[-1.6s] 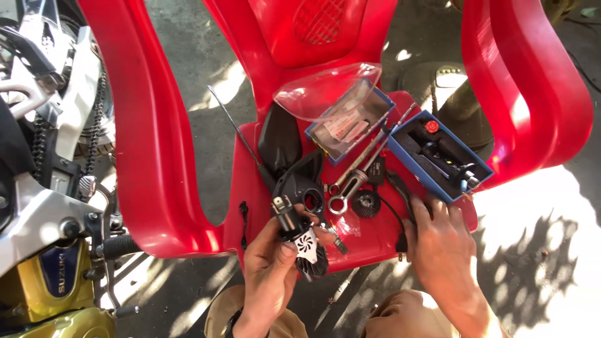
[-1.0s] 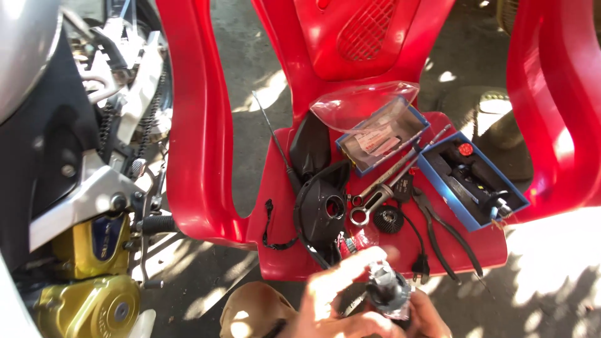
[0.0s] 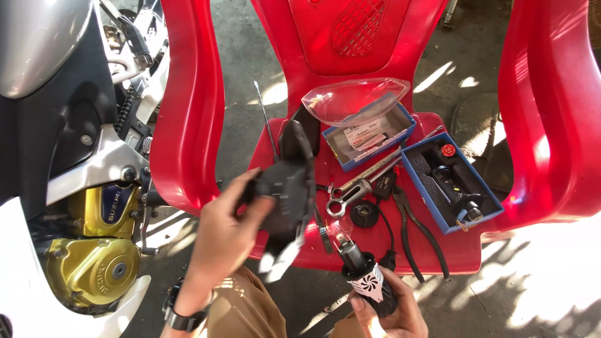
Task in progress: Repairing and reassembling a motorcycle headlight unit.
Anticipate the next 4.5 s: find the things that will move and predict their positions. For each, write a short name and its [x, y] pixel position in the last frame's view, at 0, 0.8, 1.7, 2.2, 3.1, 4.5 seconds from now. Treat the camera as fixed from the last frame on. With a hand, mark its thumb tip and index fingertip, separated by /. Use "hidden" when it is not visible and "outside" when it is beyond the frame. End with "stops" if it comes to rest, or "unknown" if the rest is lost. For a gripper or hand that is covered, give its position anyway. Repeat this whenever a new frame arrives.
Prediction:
black and silver LED projector bulb: [366, 279] [325, 257] [309, 235] [312, 217] [307, 221] [307, 230]
black and chrome headlight reflector housing: [287, 199] [289, 201] [293, 208] [293, 203] [297, 212] [309, 226]
left hand: [276, 205]/[260, 174] [265, 189]/[290, 180] [273, 183]/[299, 187] [276, 179]/[309, 179] [278, 187]/[309, 187] [289, 196]/[305, 209]
right hand: [357, 298]/[380, 271] [314, 278]/[343, 242] [313, 260]/[322, 225] [309, 239]/[329, 209] [307, 248]/[318, 210] [302, 242]/[316, 208]

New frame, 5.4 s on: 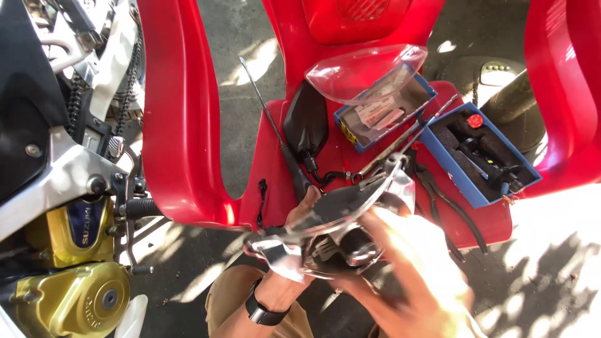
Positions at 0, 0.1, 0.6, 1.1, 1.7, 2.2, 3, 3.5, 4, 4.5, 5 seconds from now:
black and silver LED projector bulb: [351, 239] [340, 239] [334, 249] [340, 244] [338, 243] [336, 243] [350, 243] [345, 237] [339, 252] [347, 248] [328, 240]
black and chrome headlight reflector housing: [336, 225] [328, 227] [328, 233] [330, 230] [327, 229] [329, 226] [334, 224] [328, 221] [325, 232] [330, 225] [324, 222]
left hand: [305, 192]/[336, 197] [302, 195]/[335, 192] [303, 200]/[322, 190] [302, 210]/[316, 187] [304, 197]/[326, 185] [305, 191]/[331, 195] [309, 185]/[323, 206] [303, 183]/[328, 197] [299, 186]/[315, 201] [305, 189]/[329, 214] [299, 193]/[313, 177]
right hand: [346, 270]/[377, 217] [386, 287]/[418, 224] [425, 222]/[435, 195] [408, 217]/[420, 179] [403, 223]/[414, 184] [388, 254]/[422, 215] [327, 253]/[354, 210] [335, 275]/[378, 215] [366, 292]/[387, 236] [334, 266]/[357, 221] [430, 259]/[432, 235]

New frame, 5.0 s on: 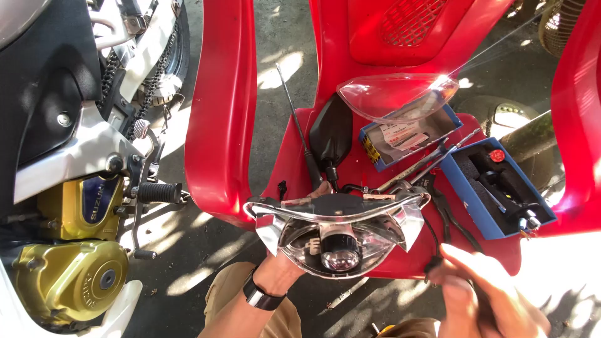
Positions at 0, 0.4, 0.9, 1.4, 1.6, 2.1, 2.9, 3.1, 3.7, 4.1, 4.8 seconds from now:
black and silver LED projector bulb: [339, 248] [336, 240] [344, 239] [347, 242] [345, 243] [332, 281] [323, 291] [325, 291] [338, 293] [349, 294] [368, 274]
black and chrome headlight reflector housing: [336, 230] [334, 225] [339, 225] [341, 227] [341, 228] [342, 261] [339, 266] [342, 267] [344, 267] [348, 269] [353, 256]
left hand: [315, 199]/[330, 186] [312, 202]/[328, 183] [307, 202]/[330, 182] [313, 204]/[332, 184] [312, 202]/[332, 185] [314, 215]/[330, 204] [312, 213]/[328, 208] [317, 210]/[329, 210] [318, 214]/[334, 218] [329, 207]/[329, 237] [332, 204]/[344, 224]
right hand: [446, 272]/[450, 248] [420, 248]/[431, 232] [417, 249]/[427, 231] [430, 246]/[436, 232] [428, 246]/[433, 232] [457, 283]/[474, 256] [459, 275]/[459, 260] [456, 270]/[462, 257] [451, 261]/[461, 250] [447, 253]/[456, 241] [457, 250]/[450, 227]

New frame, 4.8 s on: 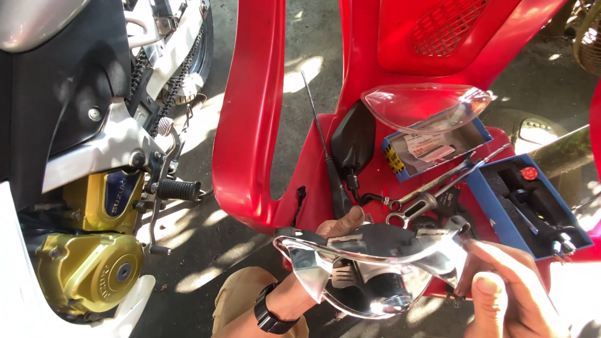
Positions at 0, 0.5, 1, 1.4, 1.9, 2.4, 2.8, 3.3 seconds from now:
black and silver LED projector bulb: [385, 285] [405, 289] [409, 297] [408, 307] [398, 289] [385, 270] [391, 274] [387, 268]
black and chrome headlight reflector housing: [373, 266] [379, 270] [384, 273] [385, 275] [374, 266] [363, 248] [369, 251] [365, 247]
left hand: [352, 211]/[363, 232] [354, 217]/[364, 249] [357, 220]/[366, 249] [359, 224]/[365, 247] [348, 215]/[362, 238] [343, 204]/[376, 215] [350, 207]/[379, 213] [343, 205]/[376, 216]
right hand: [488, 271]/[479, 246] [470, 260]/[472, 232] [468, 262]/[470, 233] [471, 268]/[477, 244] [382, 304]/[423, 260] [363, 284]/[396, 238] [367, 283]/[402, 245] [365, 280]/[403, 238]

